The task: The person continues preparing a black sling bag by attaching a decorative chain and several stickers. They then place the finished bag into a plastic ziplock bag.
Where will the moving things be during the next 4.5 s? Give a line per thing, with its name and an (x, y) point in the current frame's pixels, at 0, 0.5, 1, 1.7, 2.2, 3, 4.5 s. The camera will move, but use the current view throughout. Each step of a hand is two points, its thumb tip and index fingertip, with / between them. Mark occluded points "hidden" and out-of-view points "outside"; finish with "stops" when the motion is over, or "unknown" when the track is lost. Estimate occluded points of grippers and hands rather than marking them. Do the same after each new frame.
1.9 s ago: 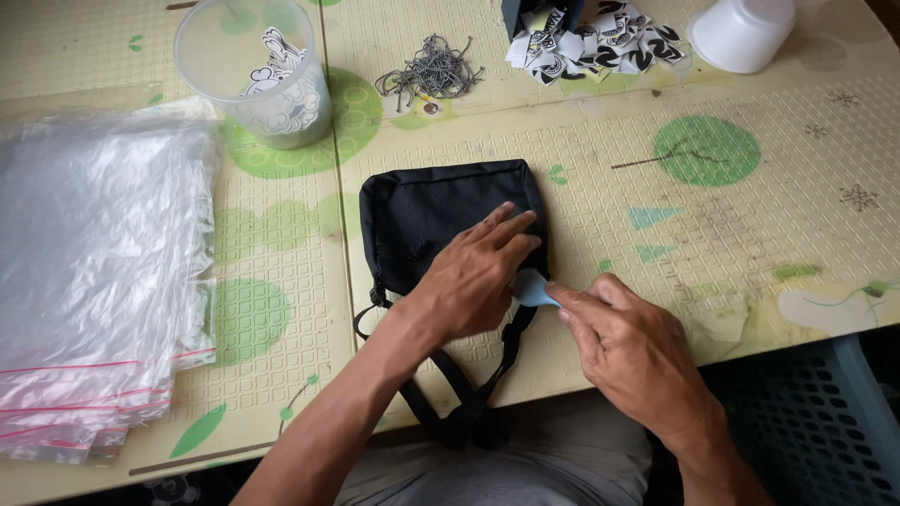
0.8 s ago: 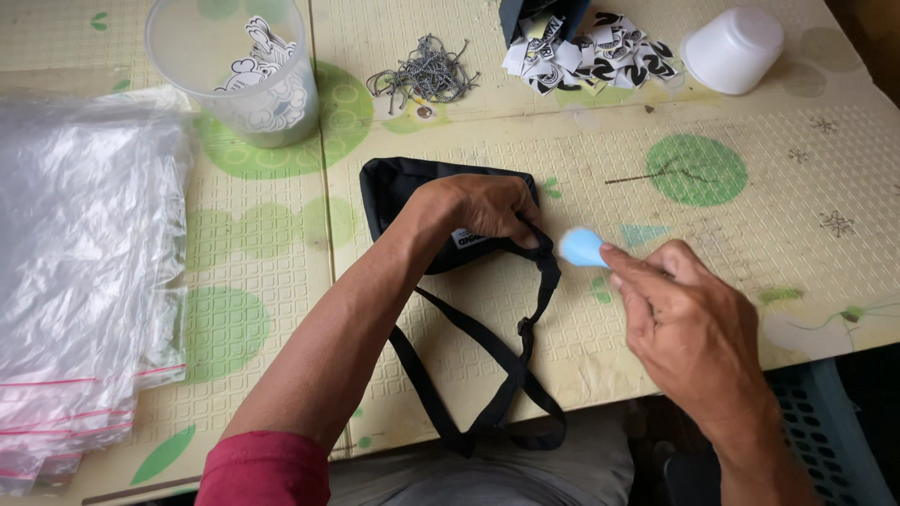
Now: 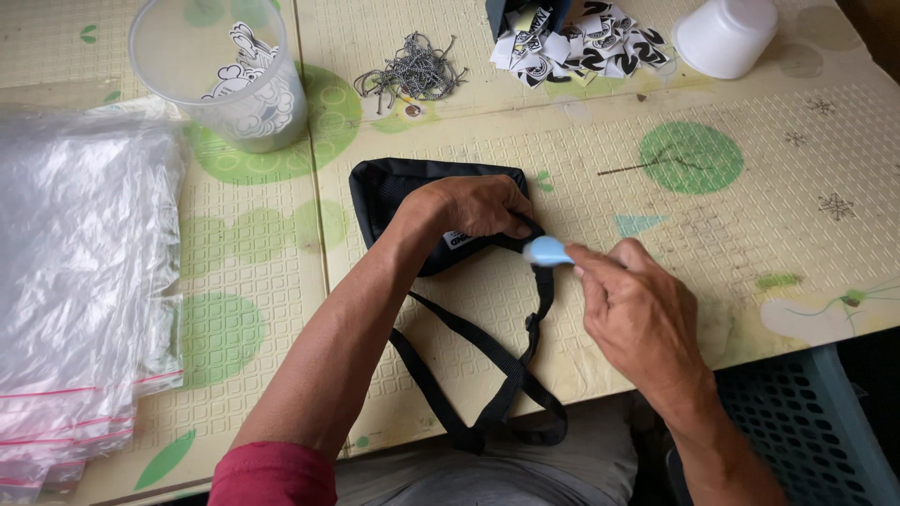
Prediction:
black sling bag: (437, 212) (437, 213) (437, 215) (437, 216) (440, 231) stops
small light blue brush: (577, 260) (581, 269) (571, 270) (591, 442) (623, 243) (542, 281) (617, 253)
left hand: (527, 235)/(541, 230) (522, 236)/(515, 244) (521, 237)/(520, 245) (519, 238)/(526, 244) (482, 291)/(489, 264) (483, 241)/(485, 246) (433, 289)/(448, 267)
right hand: (584, 274)/(567, 259) (589, 285)/(572, 254) (576, 286)/(561, 256) (598, 449)/(562, 443) (635, 259)/(626, 233) (558, 298)/(545, 266) (552, 302)/(559, 285)

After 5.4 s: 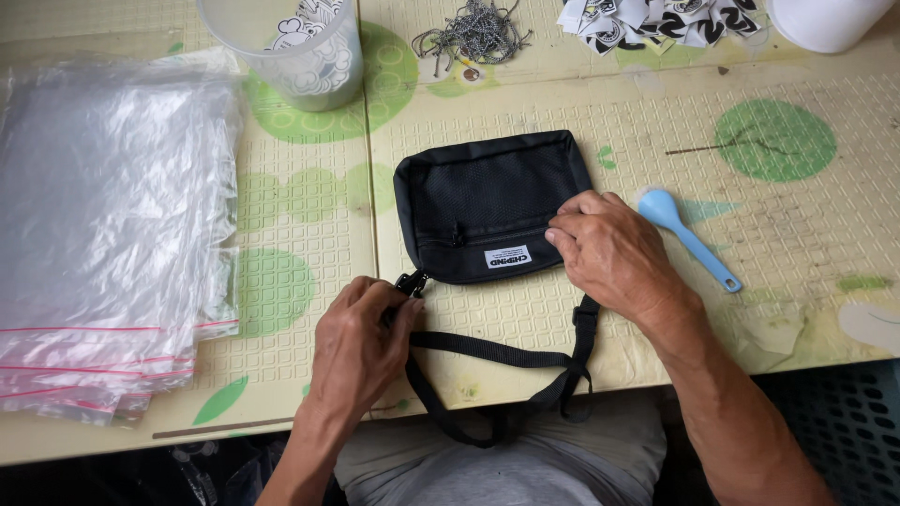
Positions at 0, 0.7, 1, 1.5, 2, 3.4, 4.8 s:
black sling bag: (494, 205) (495, 208) (490, 209) (473, 209) (471, 211) (443, 232) (452, 227)
left hand: (416, 305)/(405, 313) (390, 272)/(377, 259) (370, 264)/(348, 257) (251, 243)/(251, 245) (348, 275)/(331, 257) (295, 255)/(271, 255) (494, 277)/(481, 287)
right hand: (549, 234)/(551, 234) (617, 312)/(605, 305) (649, 274)/(632, 262) (668, 284)/(637, 293) (587, 318)/(558, 310) (632, 358)/(631, 348) (618, 328)/(617, 322)

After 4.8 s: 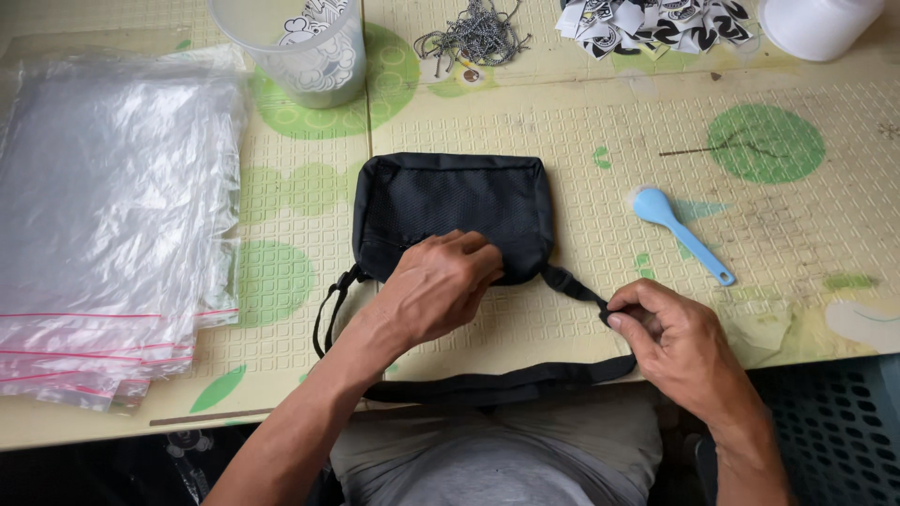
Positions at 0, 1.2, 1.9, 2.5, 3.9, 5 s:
black sling bag: (453, 218) (470, 198) (478, 197) stops
left hand: (492, 267)/(479, 277) (523, 261)/(511, 239) (508, 239)/(507, 219) (491, 223)/(497, 210) (496, 245)/(504, 212) (489, 237)/(494, 222)
right hand: (613, 320)/(613, 314) (556, 232)/(561, 191) (547, 224)/(547, 205) (533, 219)/(530, 204) (524, 289)/(478, 280) (519, 227)/(524, 226)

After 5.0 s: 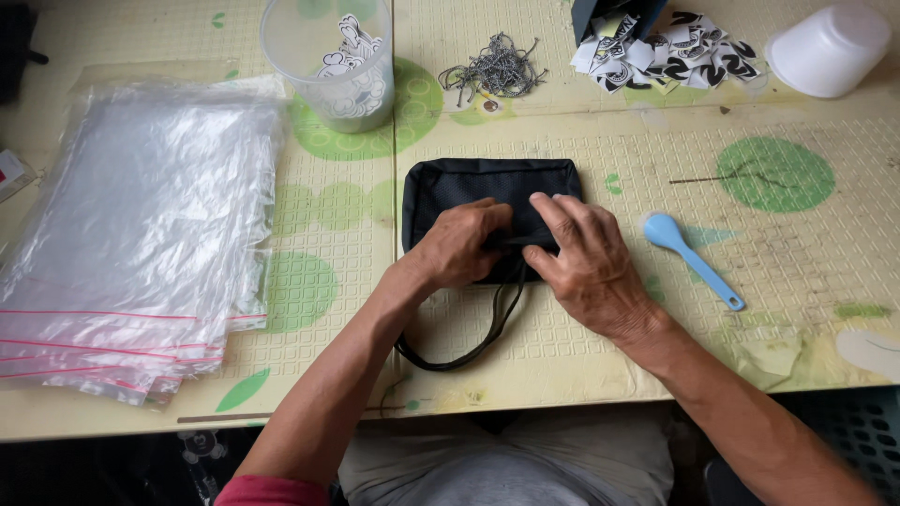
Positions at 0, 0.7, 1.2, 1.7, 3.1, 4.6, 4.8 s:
black sling bag: (494, 219) (492, 219) (493, 216) (494, 212) (492, 206) (482, 201) (480, 200)
left hand: (502, 256)/(506, 241) (542, 296)/(527, 261) (537, 296)/(513, 242) (535, 266)/(539, 254) (473, 253)/(479, 246) (467, 247)/(472, 236) (468, 247)/(472, 238)
right hand: (530, 245)/(534, 244) (544, 239)/(547, 250) (555, 251)/(557, 257) (565, 239)/(555, 223) (515, 260)/(508, 258) (558, 244)/(547, 241) (529, 287)/(501, 269)

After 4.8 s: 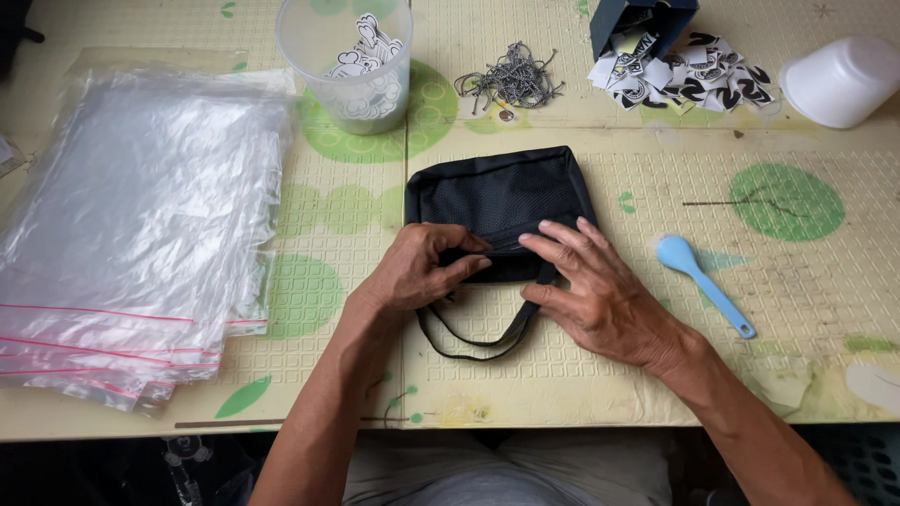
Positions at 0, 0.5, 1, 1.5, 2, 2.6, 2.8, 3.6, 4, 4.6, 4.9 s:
left hand: (485, 263)/(489, 254) (430, 207)/(483, 248) (424, 203)/(482, 252) (424, 205)/(482, 243) (452, 211)/(479, 199) (469, 226)/(484, 214) (480, 241)/(486, 224) (506, 271)/(495, 260) (505, 277)/(495, 267) stops
right hand: (544, 307)/(517, 288) (539, 272)/(515, 259) (444, 287)/(446, 291) (444, 287)/(454, 298) (451, 294)/(456, 299) (482, 298)/(489, 303) (558, 278)/(570, 279) (556, 260)/(544, 267) (564, 253)/(563, 262) (558, 255)/(558, 264) (573, 263)/(564, 220)

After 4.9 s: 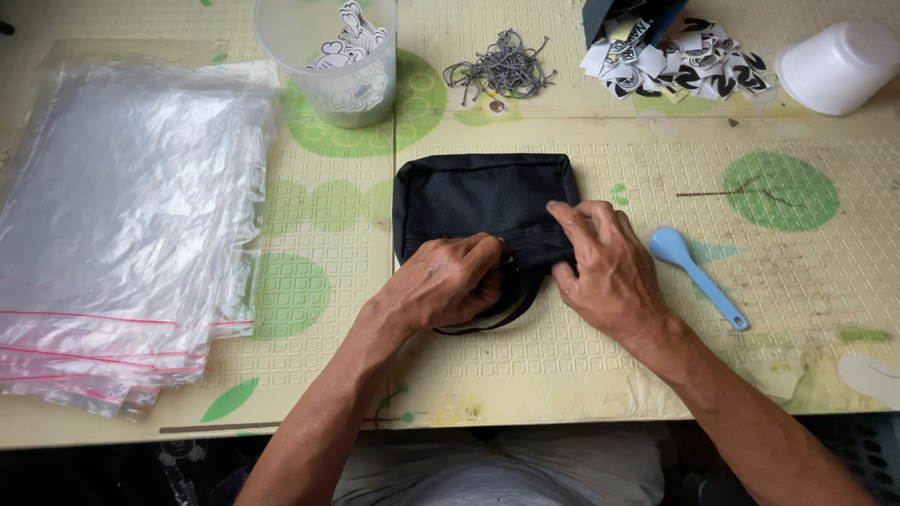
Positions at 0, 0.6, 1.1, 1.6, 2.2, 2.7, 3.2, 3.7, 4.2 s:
left hand: (494, 275)/(488, 269) (488, 279)/(491, 261) (507, 278)/(511, 254) (511, 300)/(501, 264) (521, 277)/(517, 275) (512, 269)/(512, 258) (514, 273)/(514, 261) (533, 287)/(518, 258) (525, 276)/(518, 266)
right hand: (565, 258)/(555, 214) (567, 249)/(573, 229) (553, 281)/(536, 283) (571, 254)/(567, 255) (579, 233)/(570, 190) (579, 259)/(578, 226) (559, 289)/(571, 283) (542, 279)/(554, 281) (557, 275)/(570, 272)

